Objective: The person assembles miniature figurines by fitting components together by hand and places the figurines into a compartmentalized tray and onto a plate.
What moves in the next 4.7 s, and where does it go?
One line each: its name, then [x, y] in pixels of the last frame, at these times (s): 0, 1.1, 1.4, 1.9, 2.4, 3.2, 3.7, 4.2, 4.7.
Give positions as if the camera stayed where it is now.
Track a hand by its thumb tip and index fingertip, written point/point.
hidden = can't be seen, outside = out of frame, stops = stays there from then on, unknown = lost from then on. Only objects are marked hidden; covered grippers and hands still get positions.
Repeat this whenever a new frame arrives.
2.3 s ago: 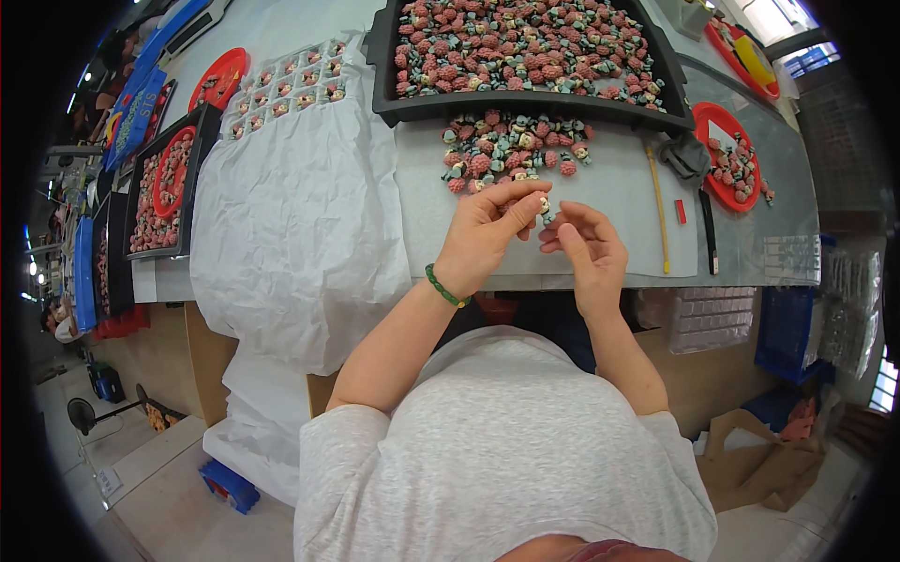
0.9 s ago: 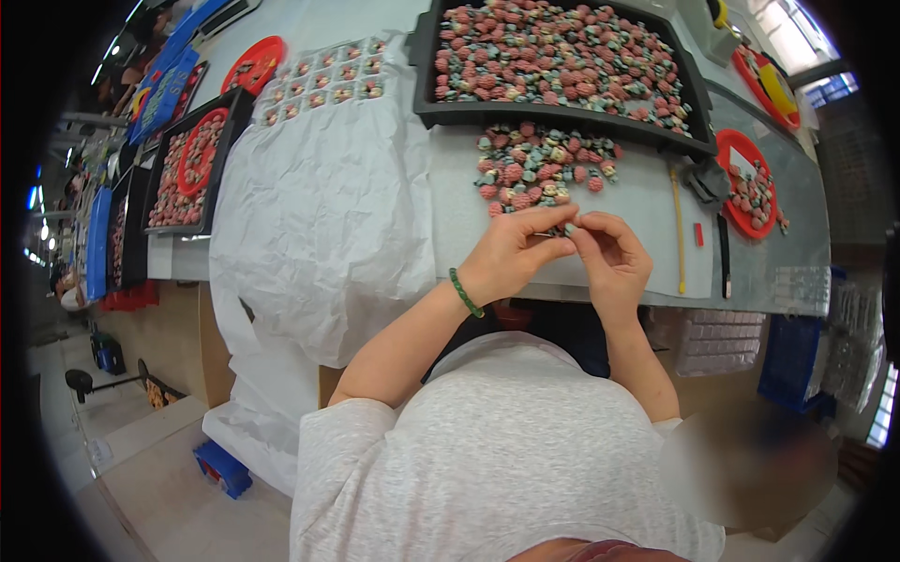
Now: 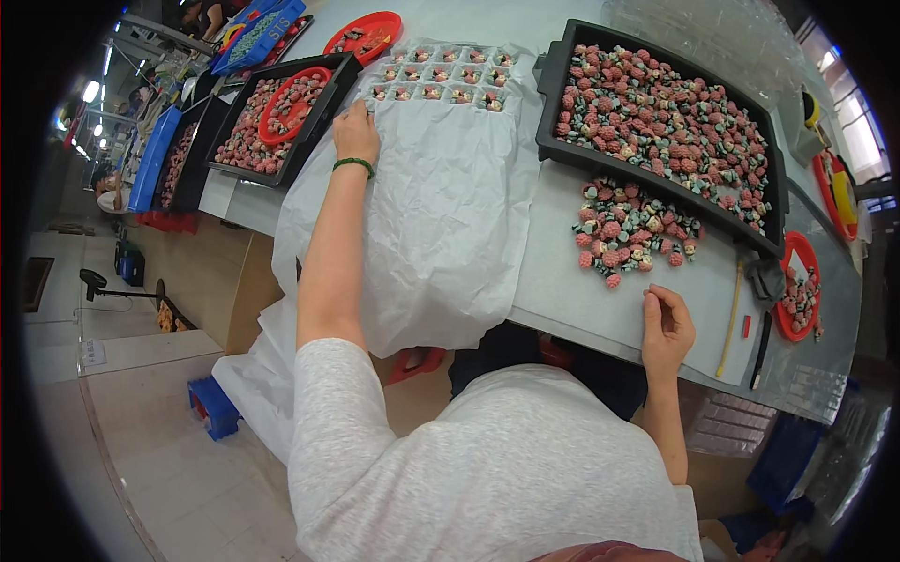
small pink-capped figurine: hidden hidden hidden [636, 277] [637, 284] [613, 271] [612, 269] [622, 275] [621, 275]
left hand: [371, 116]/[365, 106] [514, 133]/[509, 103] [615, 260]/[626, 237] [632, 261]/[643, 253] [634, 275]/[648, 265] [641, 278]/[646, 267] [639, 278]/[645, 269] [637, 285]/[649, 270] [635, 286]/[646, 268]
right hand: [650, 298]/[652, 288] [660, 236]/[658, 217] [655, 242]/[657, 221] [649, 294]/[641, 278] [637, 300]/[646, 289] [638, 292]/[651, 274] [649, 300]/[649, 285] [637, 309]/[657, 287] [639, 311]/[658, 292]

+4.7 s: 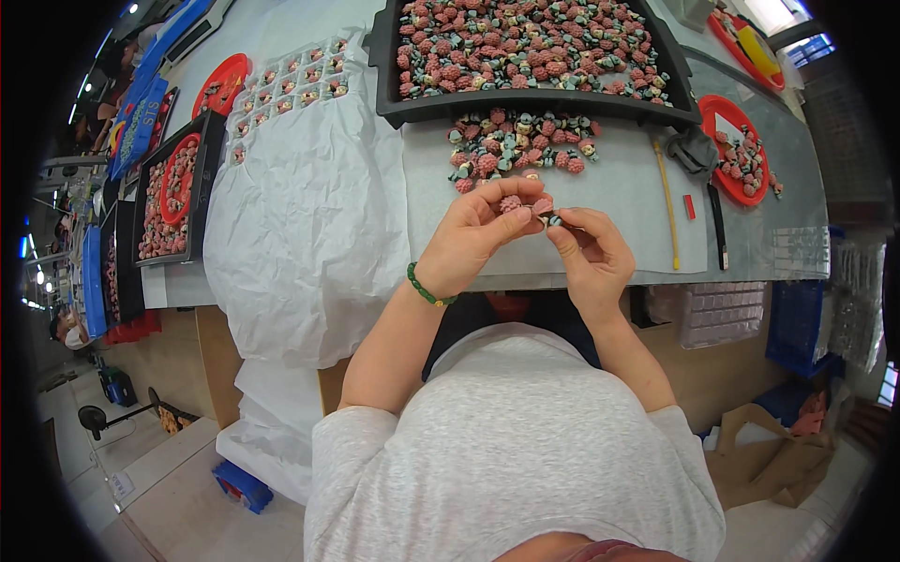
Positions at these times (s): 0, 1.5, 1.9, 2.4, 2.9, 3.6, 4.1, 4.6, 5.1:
small pink-capped figurine: [547, 211] [339, 119] [311, 128] [283, 137] [263, 146] stops
small pink-capped figurine: hidden hidden hidden hidden hidden [589, 205] [613, 219] stops
black craft knife: [719, 225] [719, 225] [719, 225] [719, 225] [719, 225] [719, 212] [716, 212] [710, 239] [660, 232]
left hand: [530, 210]/[538, 187] [367, 130]/[353, 100] [255, 145]/[252, 136] [266, 121]/[250, 106] [525, 197]/[526, 160] [603, 222]/[593, 192] [610, 234]/[612, 198] stops
right hand: [551, 234]/[563, 207] [583, 205]/[563, 185] [811, 332]/[783, 284] [796, 438]/[769, 424] [773, 471]/[738, 468] [710, 230]/[713, 219] [717, 214]/[726, 204] [708, 234]/[722, 207] [656, 232]/[652, 208]

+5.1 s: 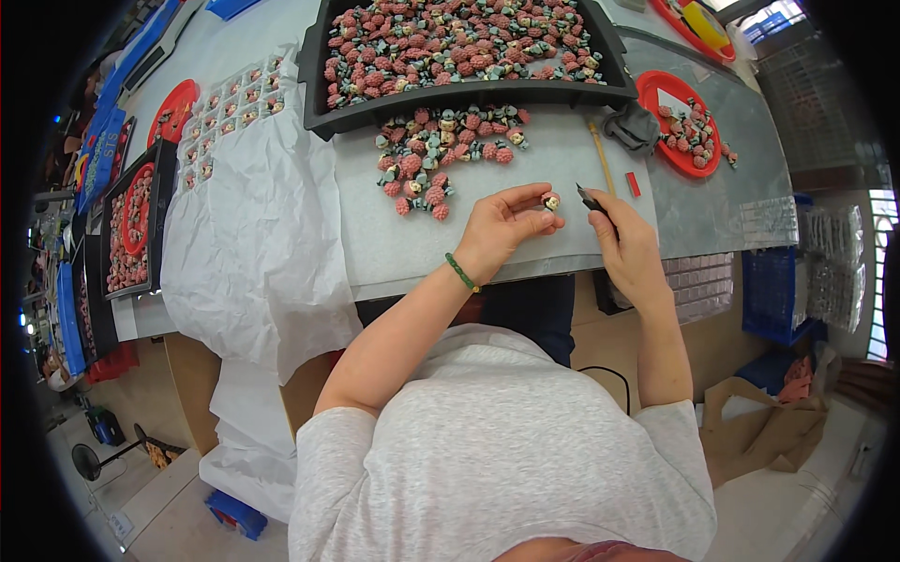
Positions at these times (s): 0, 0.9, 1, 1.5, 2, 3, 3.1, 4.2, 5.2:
black craft knife: [602, 214] [604, 223] [606, 224] [608, 224] [611, 223] [616, 225] [615, 225] [677, 202] [682, 203]
small red eraser block: [633, 184] [633, 184] [633, 184] [633, 184] [633, 184] [633, 184] [633, 184] [633, 184] [544, 208]
right hand: [597, 214]/[592, 190] [570, 214]/[574, 205] [567, 214]/[573, 208] [567, 212]/[573, 204] [567, 214]/[574, 204] [562, 215]/[575, 207] [562, 214]/[575, 207] [655, 179]/[662, 168] [555, 208]/[549, 200]

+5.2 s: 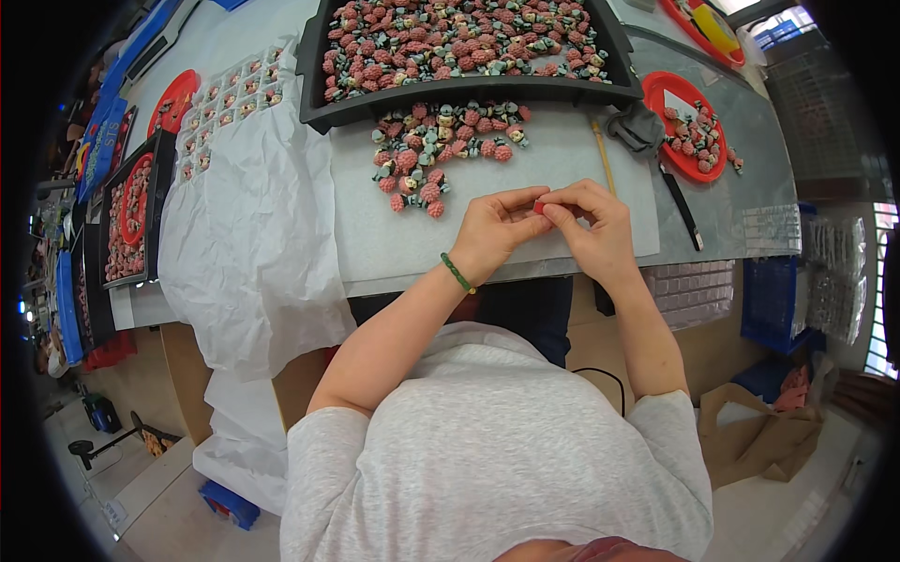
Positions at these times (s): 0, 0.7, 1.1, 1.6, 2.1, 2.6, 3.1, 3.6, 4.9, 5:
small pink-capped figurine: [539, 208] [548, 206] [541, 201] [541, 204] [541, 201] [525, 213] [510, 207] hidden [465, 204] [453, 207]
small pink-capped figurine: hidden hidden hidden hidden hidden hidden hidden [514, 154] [485, 191] [476, 199]
small red eraser block: [541, 208] [581, 176] [623, 175] [621, 176] [628, 182] stops
left hand: [548, 220]/[549, 192] [550, 221]/[551, 192] [546, 219]/[542, 182] [546, 221]/[543, 187] [545, 222]/[541, 188] [517, 202]/[520, 187] [493, 191]/[509, 181] [471, 169]/[485, 168] [491, 207]/[490, 167] [474, 211]/[473, 168]
right hand: [553, 209]/[547, 200] [583, 187]/[579, 180] [631, 176]/[636, 174] [631, 175]/[636, 174] [623, 189]/[623, 178] [532, 222]/[536, 200] [510, 223]/[525, 202] [524, 169]/[526, 154] [502, 197]/[500, 187] [502, 192]/[492, 188]

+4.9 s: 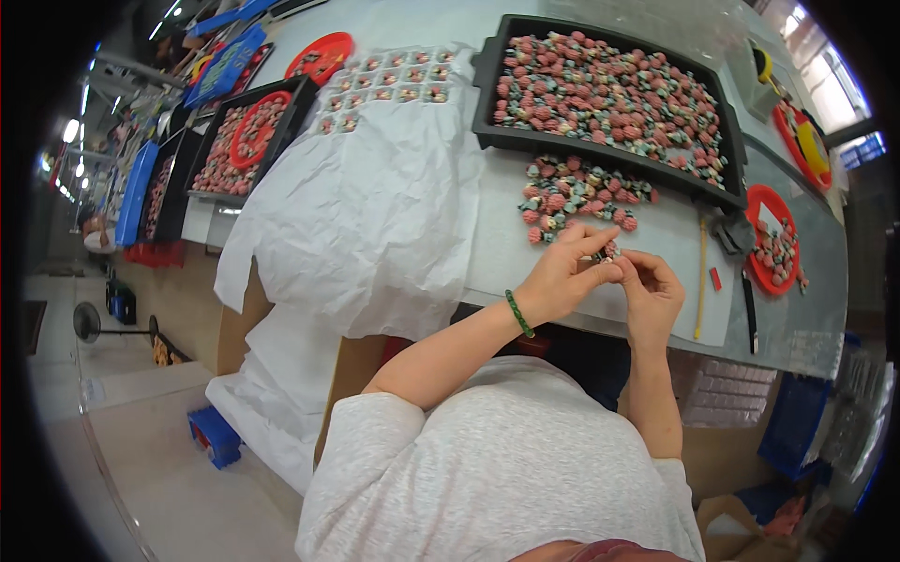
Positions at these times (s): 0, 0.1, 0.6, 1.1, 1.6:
left hand: [613, 267]/[620, 233] [599, 266]/[607, 229] [387, 118]/[376, 116] [443, 108]/[415, 79] [585, 260]/[548, 188]
right hand: [621, 261]/[621, 253] [623, 257]/[615, 251] [634, 261]/[627, 256] [639, 269]/[632, 257] [638, 269]/[642, 258]

